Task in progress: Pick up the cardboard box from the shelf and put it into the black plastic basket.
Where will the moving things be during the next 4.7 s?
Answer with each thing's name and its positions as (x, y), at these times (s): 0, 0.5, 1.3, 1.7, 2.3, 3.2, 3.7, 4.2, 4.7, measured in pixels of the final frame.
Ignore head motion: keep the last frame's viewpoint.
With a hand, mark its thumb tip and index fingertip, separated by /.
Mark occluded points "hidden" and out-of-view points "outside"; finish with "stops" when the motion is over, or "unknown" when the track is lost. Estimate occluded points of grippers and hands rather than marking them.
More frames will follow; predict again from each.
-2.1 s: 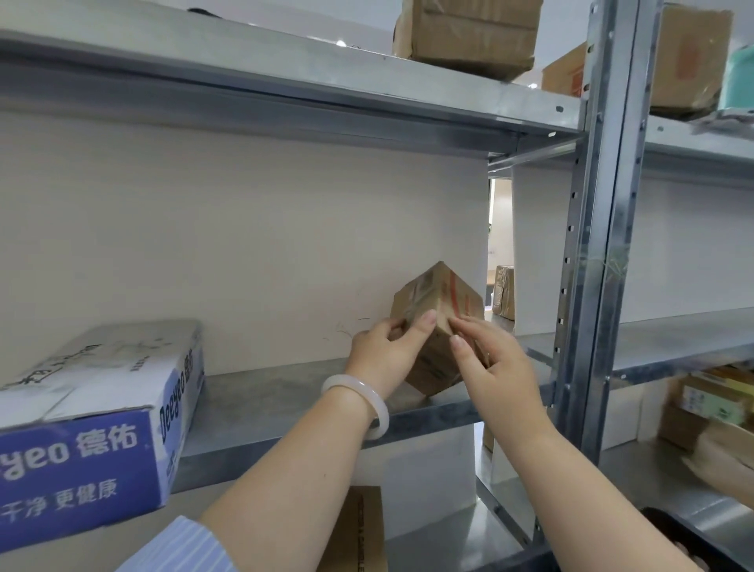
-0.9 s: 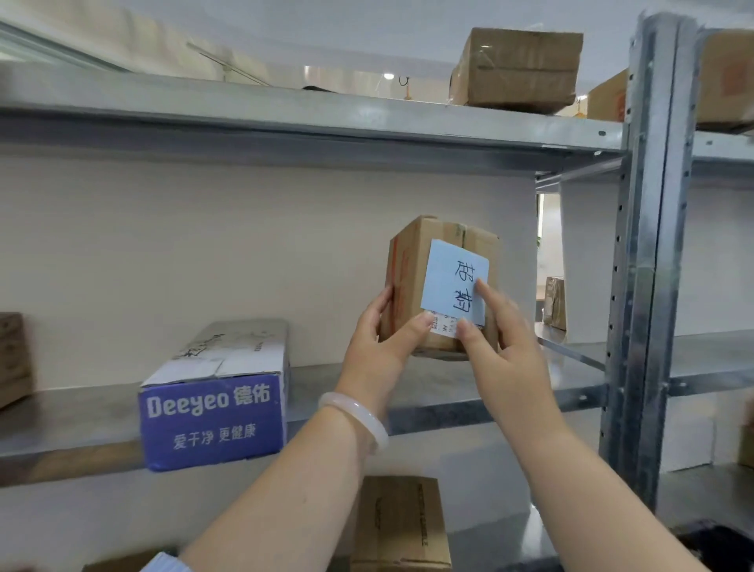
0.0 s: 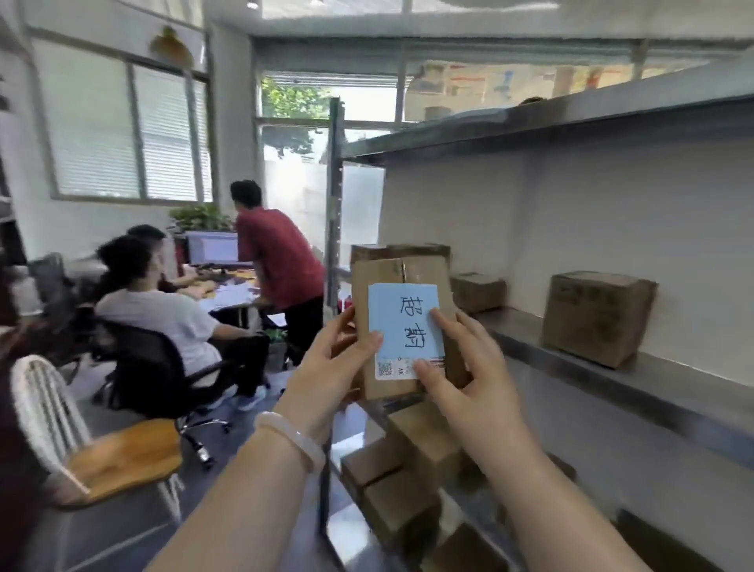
small cardboard box with blue note and red print: (405, 326) (94, 408) outside outside outside outside hidden hidden hidden
left hand: (383, 337)/(371, 309) (78, 427)/(37, 418) unknown
right hand: (414, 361)/(430, 307) (120, 431)/(117, 374) outside outside outside outside outside outside (207, 426)/(226, 377)

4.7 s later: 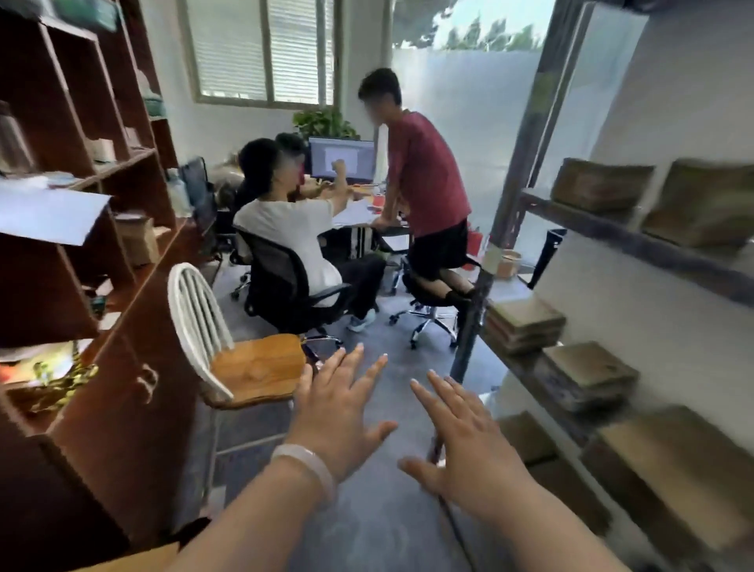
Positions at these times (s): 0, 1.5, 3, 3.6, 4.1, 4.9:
cardboard box with blue note and barcode label: (524, 323) (524, 323) (545, 306) (567, 300) (607, 337) hidden
left hand: (399, 412)/(384, 344) (516, 323)/(520, 301) (530, 281)/(535, 278) (540, 279)/(551, 270) (577, 321)/(602, 302) unknown
right hand: (401, 450)/(418, 366) (507, 319)/(530, 301) (540, 285)/(553, 288) (554, 292)/(586, 285) (575, 342)/(628, 333) unknown

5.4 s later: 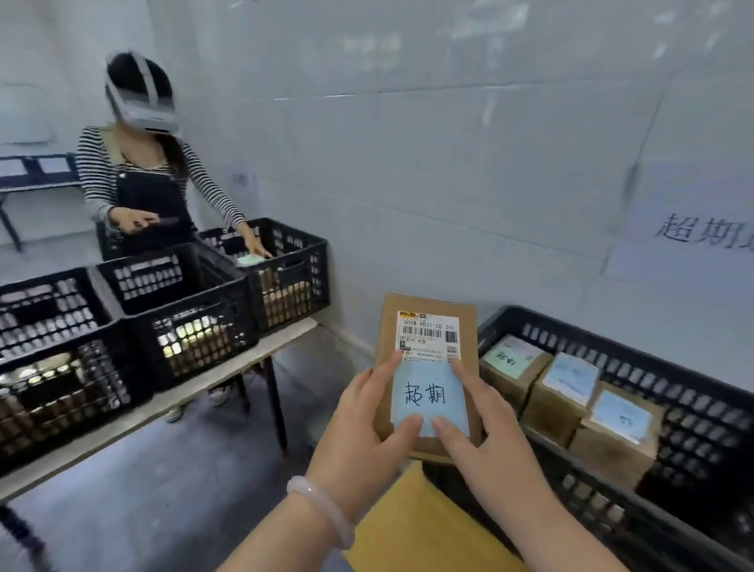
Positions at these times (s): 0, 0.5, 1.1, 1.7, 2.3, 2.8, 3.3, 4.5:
cardboard box with blue note and barcode label: (428, 375) (602, 376) (748, 457) (731, 478) (732, 470) hidden hidden hidden
left hand: (415, 413)/(400, 349) (584, 413)/(586, 352) (738, 475)/(715, 422) (719, 494)/(700, 447) (609, 425)/(611, 377) (326, 449)/(308, 381) unknown
right hand: (433, 415)/(452, 358) (600, 424)/(643, 382) outside (710, 493)/(739, 481) (606, 429)/(624, 381) (334, 485)/(335, 400) unknown

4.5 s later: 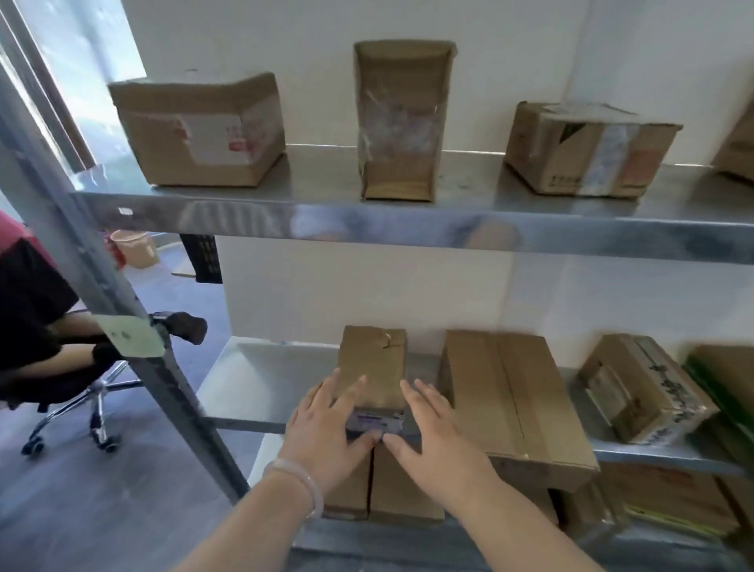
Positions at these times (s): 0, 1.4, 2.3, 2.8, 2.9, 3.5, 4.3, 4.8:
small cardboard box with white label and blue-printed tape: (371, 375) (370, 346) (353, 356) (337, 364) stops
large flat cardboard box with yellow and red tape: (514, 401) (514, 401) (514, 401) (514, 401) (514, 401) (506, 403) (514, 383) (507, 372)
left hand: (377, 427)/(364, 368) (362, 345)/(346, 328) (327, 358)/(327, 346) (330, 364)/(306, 333) (353, 350)/(332, 310) (494, 413)/(465, 370) (550, 375)/(501, 346) (511, 362)/(482, 321)
right hand: (381, 427)/(402, 373) (397, 347)/(407, 329) (364, 373)/(377, 340) (365, 356)/(376, 328) (399, 340)/(407, 311) (538, 398)/(550, 391) (572, 357)/(561, 347) (548, 346)/(538, 320)

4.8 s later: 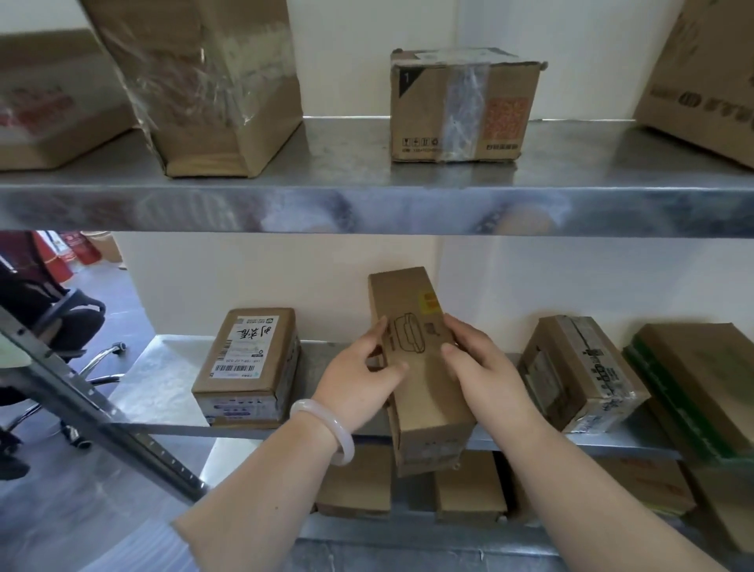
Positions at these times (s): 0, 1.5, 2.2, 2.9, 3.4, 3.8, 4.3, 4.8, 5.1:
large flat cardboard box with yellow and red tape: (418, 366) (420, 393) (413, 389) (413, 389) (413, 389) (413, 389) (413, 389) hidden hidden
small cardboard box with green note and printed tape: (582, 374) (582, 374) (566, 363) (561, 343) (573, 343) (580, 331) (672, 346) outside hidden
left hand: (407, 358)/(385, 311) (416, 374)/(384, 312) (616, 378)/(578, 338) (611, 356)/(558, 324) (591, 355)/(553, 328) (650, 359)/(569, 325) (715, 376)/(689, 326) outside unknown
right hand: (447, 338)/(442, 308) (469, 381)/(490, 346) (621, 374)/(629, 345) (640, 364)/(629, 329) (659, 352)/(638, 334) (664, 360)/(649, 327) (719, 396)/(753, 353) unknown

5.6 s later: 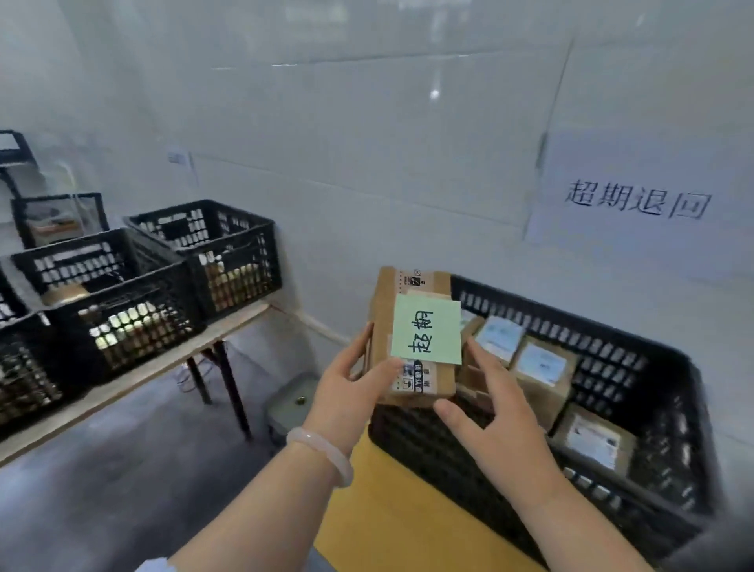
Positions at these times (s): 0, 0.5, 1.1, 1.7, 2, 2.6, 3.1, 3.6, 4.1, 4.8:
small cardboard box with green note and printed tape: (415, 336) (576, 372) (630, 447) (638, 437) (630, 428) (630, 428) hidden hidden hidden hidden
left hand: (397, 364)/(379, 325) (568, 355)/(555, 327) (620, 423)/(607, 404) (628, 451)/(649, 424) (612, 429)/(632, 399) (358, 411)/(344, 355) outside unknown
right hand: (436, 400)/(473, 333) (589, 390)/(651, 350) (650, 433)/(715, 409) (644, 428)/(701, 401) (620, 425)/(671, 390) (364, 422)/(369, 353) outside unknown

